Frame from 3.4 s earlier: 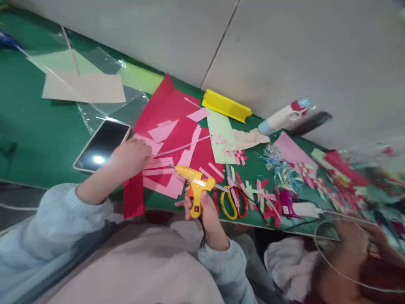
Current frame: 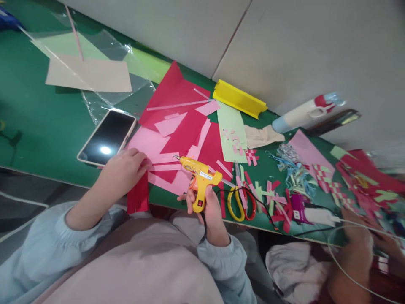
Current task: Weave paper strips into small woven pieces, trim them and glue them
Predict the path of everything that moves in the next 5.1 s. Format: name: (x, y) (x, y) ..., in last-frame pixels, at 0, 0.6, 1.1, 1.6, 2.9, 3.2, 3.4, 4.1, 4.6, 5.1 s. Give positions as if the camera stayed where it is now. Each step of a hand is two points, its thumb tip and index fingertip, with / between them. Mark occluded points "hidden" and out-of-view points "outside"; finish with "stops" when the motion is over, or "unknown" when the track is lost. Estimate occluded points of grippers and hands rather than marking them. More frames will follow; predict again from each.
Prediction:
yellow hot glue gun: (202, 175) (207, 170) (191, 144) (180, 145) (170, 172) (166, 172) (165, 172) stops
right hand: (211, 184)/(192, 187) (215, 179)/(195, 185) (195, 151)/(184, 156) (185, 151)/(175, 156) (174, 178)/(166, 188) (168, 178)/(161, 186) stops

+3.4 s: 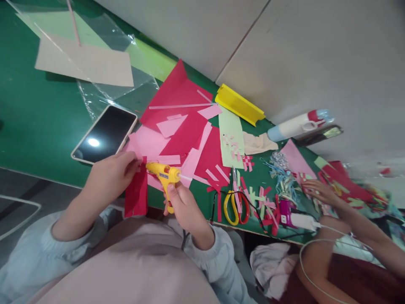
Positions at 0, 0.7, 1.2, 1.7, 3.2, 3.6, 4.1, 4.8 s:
yellow hot glue gun: (166, 175) (166, 175) (165, 175) (164, 174) (203, 173) (202, 175) (198, 177) (195, 177)
left hand: (137, 162)/(136, 167) (138, 163)/(134, 169) (137, 163)/(134, 168) (138, 162)/(134, 168) (137, 168)/(143, 170) (137, 169)/(144, 170) (135, 168)/(141, 167) (129, 170)/(140, 165)
right hand: (168, 182)/(160, 188) (167, 184)/(161, 189) (166, 183)/(159, 189) (167, 182)/(160, 189) (215, 175)/(192, 190) (211, 180)/(189, 192) (207, 182)/(184, 194) (205, 182)/(183, 194)

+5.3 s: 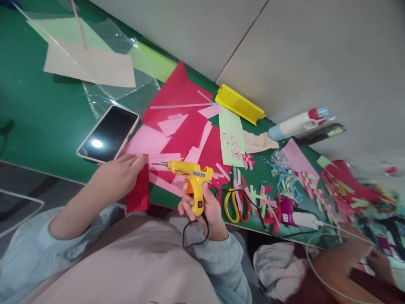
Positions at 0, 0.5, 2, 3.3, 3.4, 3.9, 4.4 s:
yellow hot glue gun: (196, 174) (194, 176) (215, 183) (209, 181) stops
left hand: (132, 168)/(142, 167) (128, 165)/(136, 165) (133, 172)/(142, 167) (132, 172)/(138, 168) (130, 171)/(136, 168) (139, 174)/(142, 174) (144, 188)/(147, 189)
right hand: (205, 179)/(184, 190) (204, 183)/(183, 192) (226, 192)/(204, 197) (217, 189)/(200, 199) (217, 190)/(200, 198) (215, 190)/(195, 195) (219, 191)/(199, 198)

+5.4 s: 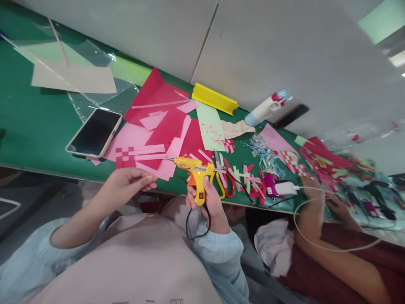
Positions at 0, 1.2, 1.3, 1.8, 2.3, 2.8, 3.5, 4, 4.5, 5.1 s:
yellow hot glue gun: (198, 170) (199, 170) (197, 167) (195, 164) (194, 164) (194, 164) (190, 168) stops
red and pink woven paper piece: (126, 159) (127, 157) (126, 157) (126, 158) (129, 163) (131, 167) (133, 170) stops
left hand: (157, 178)/(154, 184) (127, 156)/(131, 149) (128, 157)/(132, 148) (126, 156)/(130, 151) (133, 157)/(127, 153) (127, 163)/(124, 156) (155, 193)/(155, 183) (151, 182)/(153, 178) (130, 160)/(124, 165) (141, 173)/(137, 176)
right hand: (206, 175)/(188, 182) (205, 175)/(188, 180) (204, 173)/(187, 179) (203, 168)/(188, 176) (202, 168)/(187, 175) (201, 168)/(185, 175) (198, 170)/(185, 180) stops

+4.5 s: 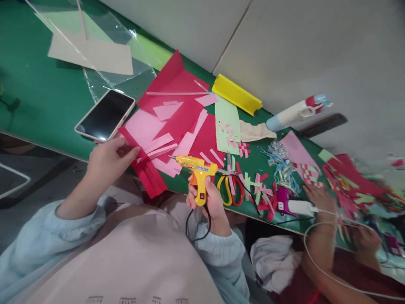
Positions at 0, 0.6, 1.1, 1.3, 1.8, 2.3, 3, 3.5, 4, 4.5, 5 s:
yellow hot glue gun: (201, 170) (200, 169) (197, 168) (186, 165) (189, 165) (192, 164) (193, 164) (184, 157) (165, 153) stops
left hand: (137, 149)/(130, 153) (147, 165)/(142, 167) (147, 192)/(145, 195) (147, 193)/(141, 202) (141, 188)/(135, 193) (127, 164)/(134, 161) (131, 165)/(143, 160) (122, 168)/(133, 161) (126, 183)/(141, 174) (130, 186)/(147, 176) (124, 191)/(144, 184)
right hand: (209, 175)/(190, 181) (208, 174)/(189, 180) (205, 173)/(188, 182) (196, 172)/(181, 184) (198, 171)/(184, 183) (201, 170)/(184, 179) (202, 170)/(183, 175) (194, 163)/(178, 175) (174, 158)/(159, 168) stops

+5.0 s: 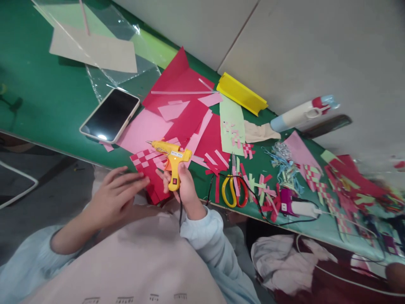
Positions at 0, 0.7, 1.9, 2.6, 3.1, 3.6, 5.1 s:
left hand: (130, 193)/(150, 186) (131, 180)/(140, 179) unknown

